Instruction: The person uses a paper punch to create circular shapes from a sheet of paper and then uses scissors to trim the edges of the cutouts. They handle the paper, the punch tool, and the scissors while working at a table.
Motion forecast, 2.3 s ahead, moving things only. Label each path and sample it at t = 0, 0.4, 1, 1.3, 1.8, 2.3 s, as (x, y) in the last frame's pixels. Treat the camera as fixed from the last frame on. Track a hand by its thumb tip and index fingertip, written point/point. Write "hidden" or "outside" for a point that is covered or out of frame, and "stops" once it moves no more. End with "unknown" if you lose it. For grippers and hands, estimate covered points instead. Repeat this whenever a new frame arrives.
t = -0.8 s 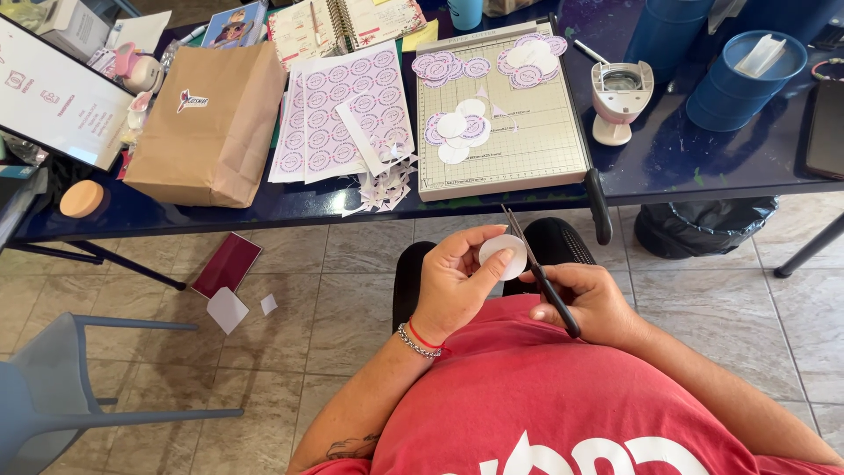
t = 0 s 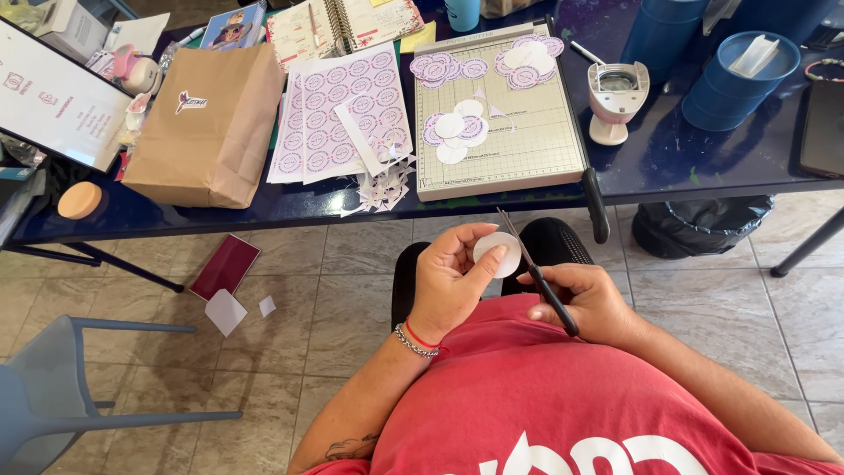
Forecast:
round paper sticker cutout: (497, 255) (495, 253) (518, 277) (520, 273) (524, 258) (525, 255)
black-handled scissors: (535, 273) (548, 265) (585, 239) (582, 243) (595, 235) (598, 232)
left hand: (502, 251)/(493, 228) (501, 252)/(493, 231) (531, 290)/(531, 294) (519, 279)/(530, 289) (470, 242)/(458, 215) (519, 278)/(515, 259)
right hand: (525, 316)/(525, 282) (535, 308)/(529, 274) (538, 283)/(544, 241) (536, 286)/(544, 246) (541, 273)/(558, 238) (541, 274)/(557, 240)

